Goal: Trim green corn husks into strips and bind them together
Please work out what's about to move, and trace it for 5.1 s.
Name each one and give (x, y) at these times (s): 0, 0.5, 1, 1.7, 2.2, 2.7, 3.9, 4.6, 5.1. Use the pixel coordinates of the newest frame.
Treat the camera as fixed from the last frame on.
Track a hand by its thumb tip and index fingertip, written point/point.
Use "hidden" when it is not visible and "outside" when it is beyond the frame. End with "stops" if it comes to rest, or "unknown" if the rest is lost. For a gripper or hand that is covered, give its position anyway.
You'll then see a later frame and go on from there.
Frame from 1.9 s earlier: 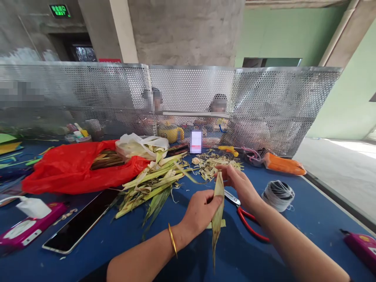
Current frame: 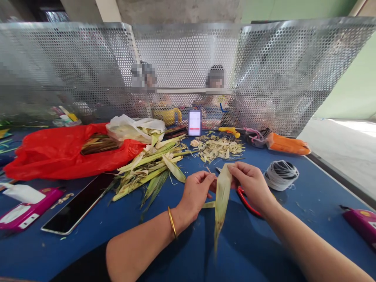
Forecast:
long pale green corn husk: (222, 197) (261, 154) (296, 144) (270, 148) (243, 203) (220, 220) (221, 225) (221, 224) (224, 226)
left hand: (217, 175)/(218, 182) (204, 168)/(205, 175) (184, 149)/(185, 154) (232, 167)/(232, 176) (211, 152)/(213, 149) (216, 182)/(214, 191) (216, 185)/(216, 192) (216, 182)/(215, 188) (214, 180)/(212, 188)
right hand: (226, 166)/(232, 179) (284, 142)/(281, 151) (334, 138)/(329, 146) (301, 139)/(297, 148) (236, 163)/(240, 169) (216, 179)/(221, 189) (216, 184)/(220, 190) (215, 183)/(218, 187) (216, 183)/(219, 190)

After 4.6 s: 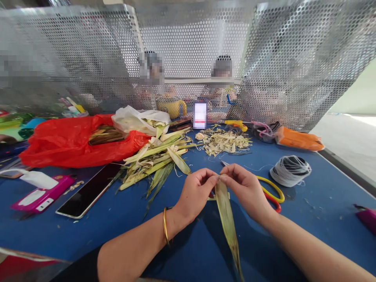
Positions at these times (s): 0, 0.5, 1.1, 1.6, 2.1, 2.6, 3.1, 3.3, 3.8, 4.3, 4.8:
long pale green corn husk: (227, 217) (230, 220) (226, 210) (224, 200) (247, 178) (279, 189) (224, 197) (223, 198) (209, 201) (223, 211) (221, 210)
left hand: (222, 176)/(220, 182) (220, 173)/(217, 182) (219, 175)/(217, 183) (216, 173)/(214, 179) (204, 166)/(203, 175) (195, 156)/(195, 163) (220, 176)/(222, 182) (221, 175)/(225, 177) (218, 173)/(219, 182) (230, 185)/(232, 195) (230, 182)/(235, 194)
right hand: (221, 176)/(224, 181) (223, 176)/(225, 183) (221, 176)/(225, 184) (217, 179)/(224, 187) (238, 182)/(235, 186) (276, 157)/(273, 167) (216, 178)/(224, 192) (215, 179)/(218, 190) (220, 179)/(227, 181) (225, 175)/(224, 179) (227, 174)/(226, 177)

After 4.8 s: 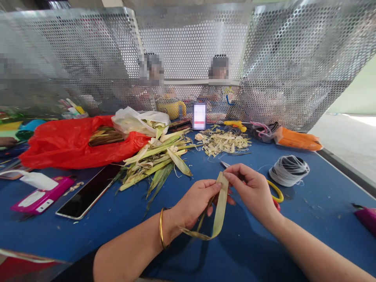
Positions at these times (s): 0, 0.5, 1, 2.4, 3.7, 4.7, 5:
long pale green corn husk: (220, 210) (218, 212) (201, 199) (188, 195) (189, 190) (183, 180) (185, 185)
red and yellow scissors: (267, 189) (267, 189) (251, 187) (236, 185) (236, 181) (235, 177) (238, 178)
left hand: (229, 182)/(234, 194) (229, 184)/(232, 194) (219, 178)/(222, 184) (209, 167)/(211, 173) (208, 168)/(210, 173) (189, 155)/(191, 156) (194, 157)/(198, 160)
right hand: (226, 174)/(225, 177) (224, 175)/(223, 179) (233, 174)/(229, 171) (228, 191)/(225, 175) (228, 185)/(225, 174) (236, 178)/(233, 176) (227, 193)/(227, 197)

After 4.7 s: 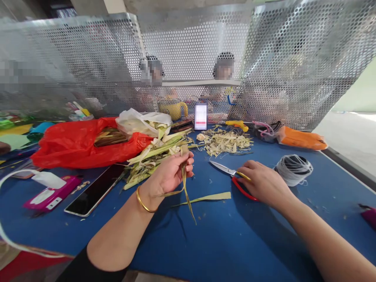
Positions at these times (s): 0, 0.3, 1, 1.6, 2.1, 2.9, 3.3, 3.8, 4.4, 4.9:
long pale green corn husk: (184, 179) (186, 184) (208, 204) (209, 195) (212, 183) (183, 180) (144, 136) (164, 155) (197, 164) (178, 154)
short pointed corn husk: (179, 160) (179, 160) (179, 160) (179, 160) (179, 160) (179, 160) (179, 160) (182, 163) (211, 192) (200, 169)
thin tapered husk strip: (210, 197) (207, 199) (207, 208) hidden hidden hidden hidden hidden hidden hidden
left hand: (190, 155)/(192, 156) (195, 156)/(199, 159) (231, 186)/(232, 195) (217, 169)/(218, 181) (209, 164)/(210, 174) (166, 142)/(159, 158) (158, 133)/(160, 134) (176, 153)/(169, 157) (211, 168)/(204, 174) (189, 152)/(182, 161)
right hand: (237, 178)/(235, 176) (228, 192)/(229, 197) (229, 184)/(224, 175) (227, 176)/(223, 168) (213, 186)/(216, 203) (211, 209)/(221, 223) (212, 204)/(223, 214) (211, 204)/(219, 211) (210, 193)/(211, 193) (212, 191)/(217, 199)

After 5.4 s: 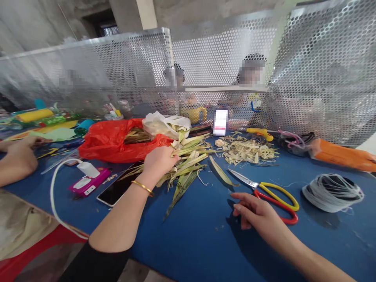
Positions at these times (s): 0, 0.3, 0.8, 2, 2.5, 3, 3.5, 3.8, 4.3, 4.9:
long pale green corn husk: (150, 164) (159, 164) (169, 141) (207, 164) (198, 154) (240, 185) (239, 183) (239, 183) (206, 195) (183, 138)
narrow green husk strip: hidden (184, 156) (185, 153) (241, 176) (250, 169) (229, 210) (232, 217) (232, 214) (216, 191) (187, 155)
left hand: (177, 156)/(172, 160) (178, 157)/(177, 163) (186, 141)/(185, 142) (225, 159)/(224, 167) (215, 148)/(212, 153) (269, 199)/(259, 206) (267, 198)/(255, 203) (269, 195)/(256, 203) (234, 163)/(230, 167) (200, 143)/(196, 145)
right hand: (232, 204)/(228, 196) (232, 206)/(227, 200) (232, 205)/(227, 203) (263, 182)/(260, 189) (284, 174)/(284, 183) (262, 190)/(261, 199) (259, 189)/(258, 194) (261, 187)/(259, 194) (281, 205)/(269, 195) (278, 203)/(267, 194)

